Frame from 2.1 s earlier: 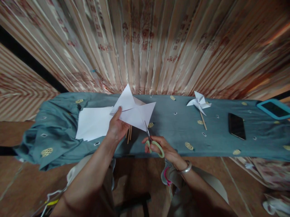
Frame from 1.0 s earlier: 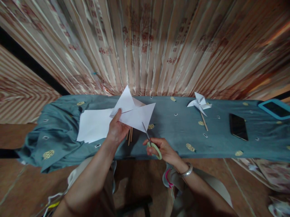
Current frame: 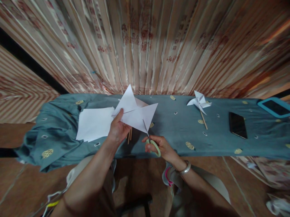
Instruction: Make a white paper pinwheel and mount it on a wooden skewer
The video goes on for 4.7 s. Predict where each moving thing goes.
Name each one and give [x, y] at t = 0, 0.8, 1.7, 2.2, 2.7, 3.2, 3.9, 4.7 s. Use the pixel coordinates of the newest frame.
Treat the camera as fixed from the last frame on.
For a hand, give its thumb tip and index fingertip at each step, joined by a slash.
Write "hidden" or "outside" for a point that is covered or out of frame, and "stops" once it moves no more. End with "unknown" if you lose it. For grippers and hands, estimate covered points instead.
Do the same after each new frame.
white paper square with diagonal slits: [136, 111] [138, 111] [141, 114] [140, 114] [141, 114] [142, 115] stops
left hand: [123, 109]/[127, 104] [126, 110]/[129, 105] [128, 112]/[133, 108] [128, 112]/[133, 109] [128, 112]/[133, 108] [130, 113]/[136, 109] stops

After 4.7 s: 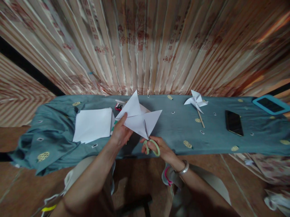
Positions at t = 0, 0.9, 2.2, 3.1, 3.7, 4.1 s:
white paper square with diagonal slits: [140, 116] [150, 128] [147, 126] [146, 128] [147, 129] [145, 130]
green-handled scissors: [149, 140] [179, 123] [182, 125] stops
left hand: [127, 113]/[133, 110] [146, 126]/[147, 124] [147, 139]/[146, 129] [140, 145]/[144, 135] [138, 137]/[142, 129] [118, 122]/[116, 115]
right hand: [144, 143]/[141, 146] [180, 129]/[184, 123] [147, 134]/[149, 123] [148, 134]/[149, 123] [155, 123]/[153, 117] [151, 126]/[148, 120]

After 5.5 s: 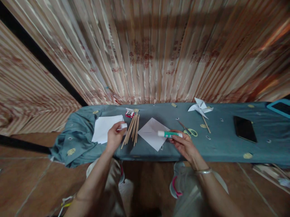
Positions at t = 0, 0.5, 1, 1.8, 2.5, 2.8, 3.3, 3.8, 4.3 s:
green and white glue tube: [170, 134] [180, 133] [169, 120] [164, 126] [161, 126] stops
small white glue cap: [123, 126] [126, 124] [129, 122] stops
left hand: [127, 128]/[126, 123] [134, 124]/[137, 117] [158, 145]/[159, 137] stops
right hand: [172, 136]/[171, 132] [180, 127]/[181, 131] [165, 120]/[167, 122] [157, 129]/[160, 128] [155, 129]/[158, 128] [155, 129]/[158, 128] stops

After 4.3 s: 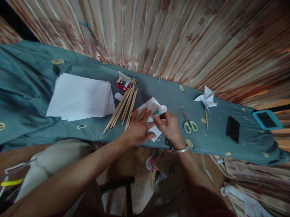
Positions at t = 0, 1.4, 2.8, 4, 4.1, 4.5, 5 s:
green and white glue tube: [159, 111] [160, 115] [159, 112] [159, 114] [160, 114] [161, 113] [170, 109]
right hand: [153, 115]/[156, 114] [155, 118]/[157, 117] [154, 116]/[157, 114] [154, 118]/[156, 116] [155, 118]/[156, 116] [156, 117]/[157, 116] [165, 110]/[165, 110]

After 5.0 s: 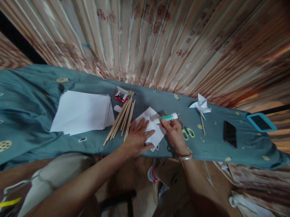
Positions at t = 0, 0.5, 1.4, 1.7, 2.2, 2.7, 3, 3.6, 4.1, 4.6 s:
green and white glue tube: [166, 118] [169, 117] [155, 122] [152, 122] [148, 124] [146, 126] [139, 129] [117, 117] [112, 117] [111, 116]
small white glue cap: [118, 108] [118, 108] [117, 108] [130, 118] [131, 121] [133, 123] [130, 122] [114, 105] stops
left hand: [153, 147]/[154, 131] [153, 146]/[156, 127] [116, 110]/[121, 106] [131, 119]/[131, 113] [134, 124]/[133, 116] [135, 126]/[133, 118] [134, 124]/[131, 118] [121, 111]/[117, 104] [117, 108]/[111, 100] [147, 149]/[151, 141]
right hand: [161, 119]/[161, 119] [171, 115]/[168, 115] [160, 122]/[157, 119] [157, 127]/[155, 120] [151, 128]/[151, 122] [146, 130]/[148, 123] [139, 133]/[140, 127] [149, 120]/[149, 114] [158, 140]/[155, 129] [156, 145]/[154, 133]

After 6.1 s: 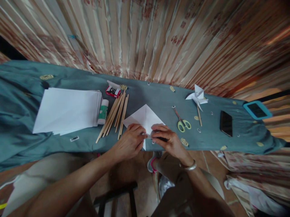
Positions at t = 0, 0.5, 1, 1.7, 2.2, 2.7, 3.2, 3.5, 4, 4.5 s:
left hand: [144, 140]/[148, 139] [144, 138]/[146, 138] [145, 141]/[150, 135] [145, 140]/[151, 132] [146, 139]/[151, 132] [146, 139]/[149, 133] stops
right hand: [152, 140]/[150, 138] [154, 133]/[153, 136] [153, 131]/[151, 134] [153, 131]/[152, 134] [153, 131]/[150, 130] [151, 131]/[144, 126] [164, 120]/[159, 116] [162, 119]/[158, 118] [163, 118]/[162, 117] [163, 125]/[160, 119]

